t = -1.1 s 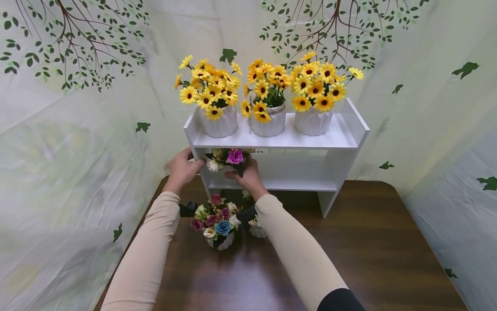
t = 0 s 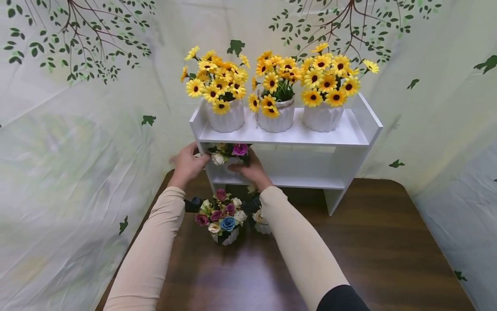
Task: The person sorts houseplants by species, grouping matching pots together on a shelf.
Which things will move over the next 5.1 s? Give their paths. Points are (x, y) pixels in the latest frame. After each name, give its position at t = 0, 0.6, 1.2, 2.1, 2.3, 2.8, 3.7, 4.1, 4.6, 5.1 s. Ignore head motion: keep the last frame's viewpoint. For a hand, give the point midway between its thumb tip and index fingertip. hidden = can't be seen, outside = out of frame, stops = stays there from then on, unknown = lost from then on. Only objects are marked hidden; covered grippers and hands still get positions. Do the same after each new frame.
white pot with cream, teal and pink roses: (260, 216) (260, 216) (260, 216) (267, 215) (267, 214) (268, 214) (306, 209) (309, 197) (300, 181) (292, 172)
right hand: (231, 155) (246, 164) (295, 234) (260, 215) (258, 215) (260, 215) (301, 214) (300, 206) (291, 187) (281, 172)

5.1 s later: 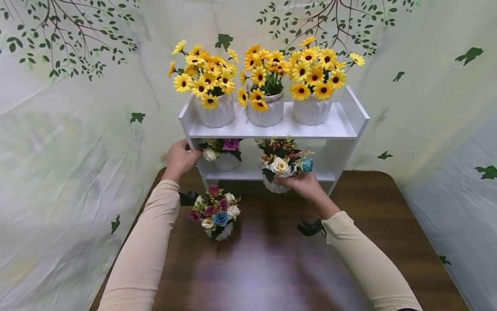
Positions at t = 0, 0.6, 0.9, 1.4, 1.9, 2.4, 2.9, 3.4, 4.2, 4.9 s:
white pot with cream, teal and pink roses: (282, 166) (281, 160) (277, 155) (274, 153) (269, 152) stops
white pot with mauve, cream and blue roses: (217, 214) (217, 214) (217, 214) (217, 214) (217, 214) (217, 214) (217, 214) (216, 214) (216, 213) (266, 206)
right hand: (272, 167) (268, 162) (263, 156) (260, 154) (256, 149) (270, 150) (253, 215) (222, 224) (208, 222) unknown

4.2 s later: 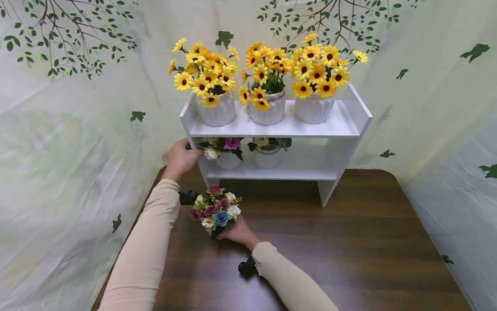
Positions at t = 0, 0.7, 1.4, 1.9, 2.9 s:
white pot with mauve, cream and blue roses: (217, 213) (267, 205) (340, 195) (336, 172) (321, 158)

